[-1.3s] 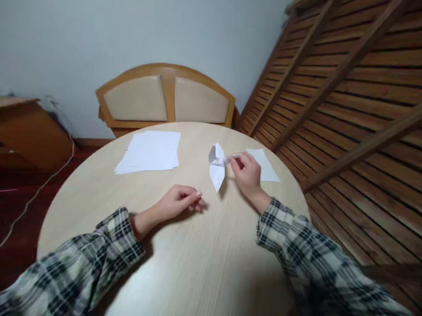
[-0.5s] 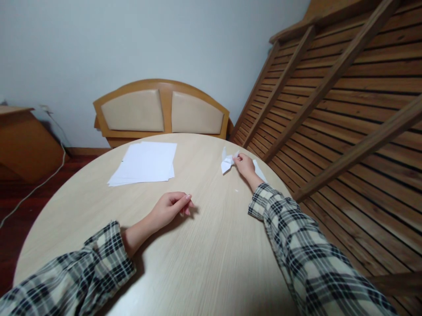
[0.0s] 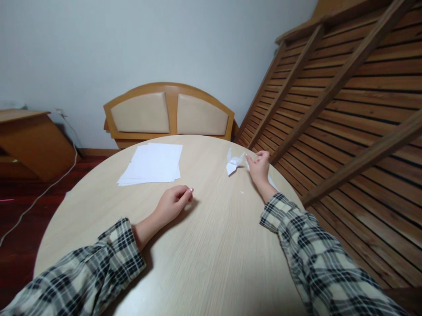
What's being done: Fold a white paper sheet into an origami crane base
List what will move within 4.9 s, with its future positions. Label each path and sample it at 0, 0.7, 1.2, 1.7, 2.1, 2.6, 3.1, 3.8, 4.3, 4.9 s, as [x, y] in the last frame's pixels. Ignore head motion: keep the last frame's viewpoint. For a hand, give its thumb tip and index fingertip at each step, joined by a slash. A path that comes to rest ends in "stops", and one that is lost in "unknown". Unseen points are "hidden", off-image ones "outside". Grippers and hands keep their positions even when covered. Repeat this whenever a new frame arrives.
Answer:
white paper sheet: [154, 163] [154, 163] [154, 161] [154, 161] [155, 161] [188, 182] [190, 196] [224, 215] [228, 210] [222, 205]
left hand: [192, 190]/[190, 202] [174, 179]/[170, 169] [173, 177]/[169, 171] [166, 172]/[166, 171] [167, 167]/[168, 167] [198, 201]/[200, 201] [199, 232]/[201, 235] [192, 229]/[186, 218] [191, 210]/[186, 214] [188, 211]/[180, 207]
right hand: [247, 156]/[256, 154] [214, 178]/[222, 182] [213, 182]/[221, 185] [213, 183]/[219, 186] [213, 184]/[219, 186] [211, 198]/[204, 189] [216, 224]/[201, 213] [216, 234]/[227, 232] [220, 207]/[221, 209] [225, 193]/[232, 194]

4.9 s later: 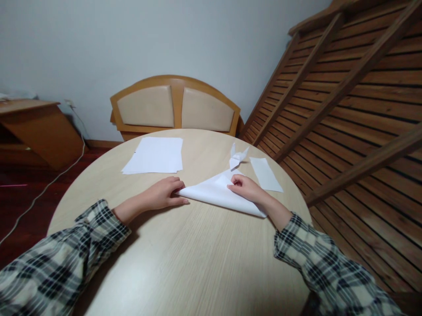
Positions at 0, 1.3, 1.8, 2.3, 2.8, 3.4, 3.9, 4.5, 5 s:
white paper sheet: [223, 193] [218, 207] [213, 228] [215, 243] [208, 246] [201, 250] [203, 250] [205, 251] [208, 252]
left hand: [189, 201]/[182, 197] [179, 167]/[179, 168] [189, 176]/[188, 178] [199, 187]/[201, 184] [200, 189]/[198, 181] [196, 180]/[196, 186] [197, 180]/[194, 190] stops
right hand: [227, 187]/[234, 187] [219, 190]/[224, 194] [207, 205]/[210, 195] [201, 186]/[200, 193] [198, 199]/[197, 197] [198, 197]/[197, 203] [196, 201]/[193, 205] [196, 201]/[196, 207] [196, 202]/[196, 207]

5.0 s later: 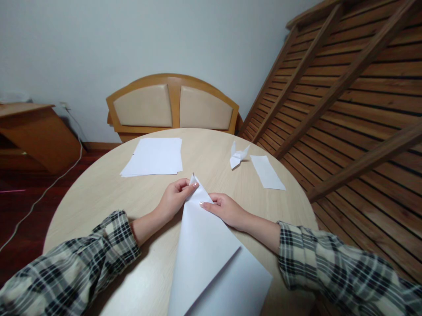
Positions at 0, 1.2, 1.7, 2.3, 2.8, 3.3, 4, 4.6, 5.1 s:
white paper sheet: [212, 256] [185, 205] [177, 179] [187, 183] [211, 238] [217, 261] [210, 262] stops
left hand: [199, 185]/[194, 193] [253, 255]/[245, 270] [249, 236]/[249, 231] unknown
right hand: [199, 205]/[199, 209] [201, 166]/[202, 170] [207, 148]/[207, 151] [222, 154]/[221, 162] [214, 176]/[211, 183] [203, 205]/[200, 210] [200, 201]/[210, 211] stops

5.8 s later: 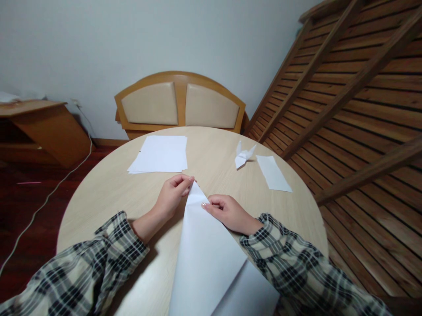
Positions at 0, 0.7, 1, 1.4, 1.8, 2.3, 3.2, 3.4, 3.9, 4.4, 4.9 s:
white paper sheet: [214, 262] [212, 267] [213, 266] [213, 264] [213, 263] [213, 264] [201, 244] [201, 244] [200, 246] stops
left hand: [194, 179]/[191, 187] [190, 177]/[184, 190] [187, 172]/[189, 177] [198, 181]/[190, 194] [198, 183]/[193, 190] [198, 182]/[192, 190] [199, 181]/[198, 187] [197, 182]/[197, 188] [196, 178]/[192, 187] stops
right hand: [201, 205]/[215, 214] [199, 210]/[215, 218] [201, 207]/[216, 216] [202, 206]/[216, 214] [203, 204]/[218, 213] [201, 206]/[216, 215] [207, 195]/[219, 207] stops

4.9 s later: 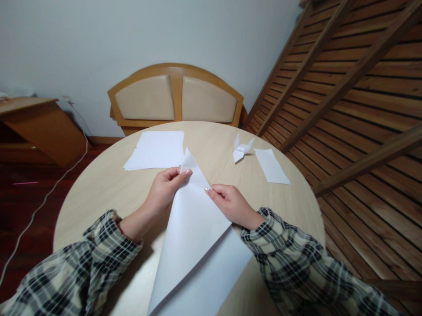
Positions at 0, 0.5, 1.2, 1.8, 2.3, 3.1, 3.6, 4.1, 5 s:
white paper sheet: [198, 242] [198, 242] [196, 232] [197, 229] [197, 224] [196, 220] [196, 220] [200, 227] [201, 232]
left hand: [193, 173]/[188, 182] [193, 173]/[189, 182] [183, 165]/[177, 175] [193, 177]/[196, 184] [192, 174]/[190, 178] [188, 171]/[187, 174] [189, 171]/[187, 174] [184, 169]/[181, 166] [197, 196]/[196, 182]
right hand: [205, 190]/[216, 203] [205, 190]/[216, 203] [202, 194]/[214, 205] [205, 191]/[217, 202] [207, 192]/[210, 196] [208, 191]/[212, 193] [210, 187]/[214, 193] [210, 189]/[217, 195] [213, 193]/[217, 199]

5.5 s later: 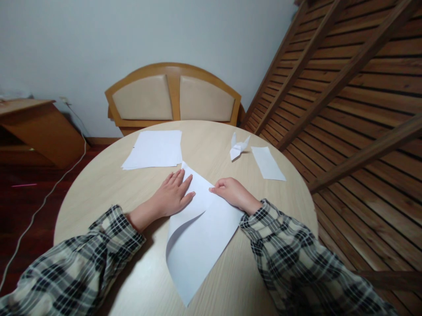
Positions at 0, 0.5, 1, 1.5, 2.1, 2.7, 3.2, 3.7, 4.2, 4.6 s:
white paper sheet: [199, 226] [198, 226] [199, 225] [212, 226] [210, 229] [208, 232] [209, 230] [202, 215] [202, 217] [203, 223]
left hand: [193, 193]/[191, 177] [189, 181]/[185, 170] [173, 162]/[171, 169] [174, 162]/[177, 163] [166, 157]/[173, 161] [158, 158]/[157, 174] [149, 150]/[158, 155] [184, 168]/[181, 185] [181, 166]/[183, 181] [178, 165]/[177, 180]
right hand: [209, 190]/[214, 196] [209, 190]/[214, 195] [207, 191]/[211, 196] [215, 190]/[221, 195] [213, 192]/[220, 197] [210, 196]/[219, 200] [212, 193]/[221, 198] [213, 182]/[220, 188] [212, 184]/[220, 189] [212, 186]/[218, 192]

